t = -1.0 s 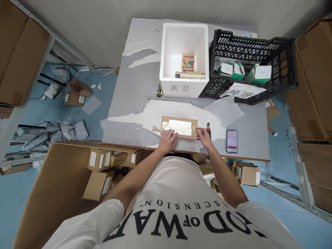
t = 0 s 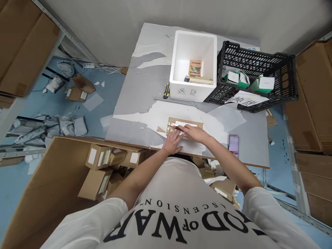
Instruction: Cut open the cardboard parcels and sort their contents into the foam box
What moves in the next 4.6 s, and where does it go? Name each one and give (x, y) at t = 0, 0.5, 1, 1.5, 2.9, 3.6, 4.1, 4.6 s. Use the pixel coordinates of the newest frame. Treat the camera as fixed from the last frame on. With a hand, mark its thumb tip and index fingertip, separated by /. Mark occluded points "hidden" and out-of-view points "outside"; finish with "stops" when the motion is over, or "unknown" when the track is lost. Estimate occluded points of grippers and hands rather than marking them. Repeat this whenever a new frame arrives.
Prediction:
red and black utility knife: (179, 129) (178, 127) (190, 129) (213, 135) (211, 141) (220, 148) (208, 135) (203, 114)
left hand: (182, 147)/(183, 135) (181, 149)/(183, 135) (181, 150)/(183, 135) (181, 149)/(183, 135) (180, 140)/(178, 121) (179, 132)/(175, 115) (172, 121)/(171, 121) (174, 138)/(173, 138)
right hand: (185, 134)/(178, 126) (186, 133)/(177, 127) (199, 133)/(186, 129) (227, 141)/(209, 134) (212, 145)/(211, 138) (219, 152)/(219, 147) (207, 134)/(208, 134) (200, 113)/(203, 112)

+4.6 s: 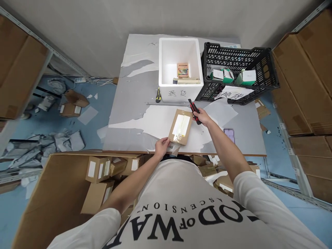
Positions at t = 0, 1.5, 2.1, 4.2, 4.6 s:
red and black utility knife: (195, 112) (198, 141) (197, 114) hidden (208, 136)
left hand: (170, 139)/(170, 139) (173, 114)/(173, 112) (163, 129)/(161, 131) (177, 135)/(173, 116) (177, 130)/(173, 116)
right hand: (192, 112)/(194, 110) (197, 141)/(198, 139) (195, 114)/(195, 111) unknown

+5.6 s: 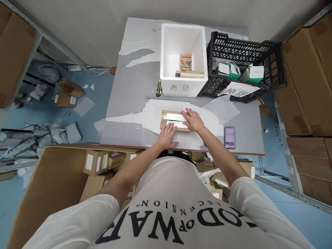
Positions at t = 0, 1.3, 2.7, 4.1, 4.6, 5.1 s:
left hand: (178, 143)/(177, 127) (168, 134)/(171, 121) (176, 127)/(175, 126) (172, 135)/(162, 112) stops
right hand: (184, 122)/(183, 112) (181, 118)/(177, 112) (182, 126)/(180, 126) (169, 125)/(165, 117) (167, 128)/(165, 118) (187, 127)/(184, 120)

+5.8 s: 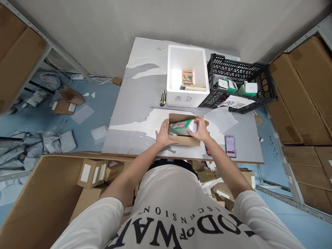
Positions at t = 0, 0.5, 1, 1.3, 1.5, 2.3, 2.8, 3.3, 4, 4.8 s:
small brown cardboard parcel: (184, 131) (185, 131) (182, 116) (184, 114) stops
green and white product carton: (184, 127) (181, 127) (204, 129) (193, 139) stops
left hand: (178, 143)/(166, 123) (176, 144)/(175, 137) (175, 128)/(172, 125) (175, 125)/(174, 120) (175, 125)/(175, 119) (191, 147)/(191, 132) (189, 147)/(188, 131) (191, 148)/(190, 131) (192, 144)/(192, 141) (193, 148)/(189, 128)
right hand: (189, 133)/(192, 122) (184, 132)/(184, 123) (211, 139)/(209, 125) (197, 145)/(193, 138) (193, 144)/(189, 137) (192, 147)/(187, 138) (198, 143)/(194, 132) (201, 140)/(200, 134) (199, 129)/(195, 126) (198, 129)/(195, 128)

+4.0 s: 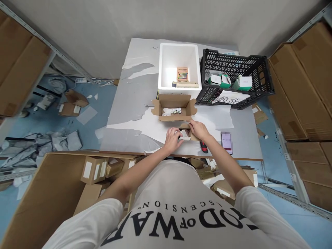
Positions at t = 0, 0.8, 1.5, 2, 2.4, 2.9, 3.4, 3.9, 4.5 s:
pale blue bottle: hidden (183, 133) (181, 133) (187, 129) (188, 123) (188, 128) (190, 127) (189, 123) (190, 126)
left hand: (183, 140)/(183, 138) (185, 144)/(181, 125) stops
right hand: (190, 125)/(187, 122) (189, 126)/(186, 124) (182, 137)/(182, 130) (189, 131)/(191, 123) (200, 110)/(199, 99) (202, 105)/(196, 101) (205, 104)/(200, 102) (210, 99)/(203, 93) (203, 106)/(200, 102)

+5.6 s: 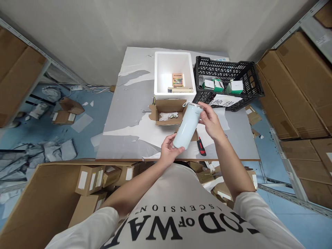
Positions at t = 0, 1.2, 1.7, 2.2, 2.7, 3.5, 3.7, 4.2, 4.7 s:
green and white product carton: (195, 136) (195, 136) (174, 141) (176, 139) stops
pale blue bottle: (188, 127) (189, 131) (198, 126) (184, 134) (179, 135) (177, 136) (177, 137) hidden hidden
left hand: (185, 149)/(176, 136) (180, 152)/(177, 141) (178, 152)/(169, 129) (180, 146)/(176, 131) (178, 145)/(177, 133) (177, 145)/(175, 130) (175, 145)/(176, 131) (177, 141)/(177, 132) (178, 146)/(175, 130)
right hand: (203, 113)/(199, 104) (200, 114)/(198, 110) (209, 119)/(211, 109) (190, 134)/(192, 124) (180, 138)/(183, 131) (177, 142)/(178, 136) (180, 146)/(180, 131) (196, 134)/(199, 125) (180, 136)/(180, 128)

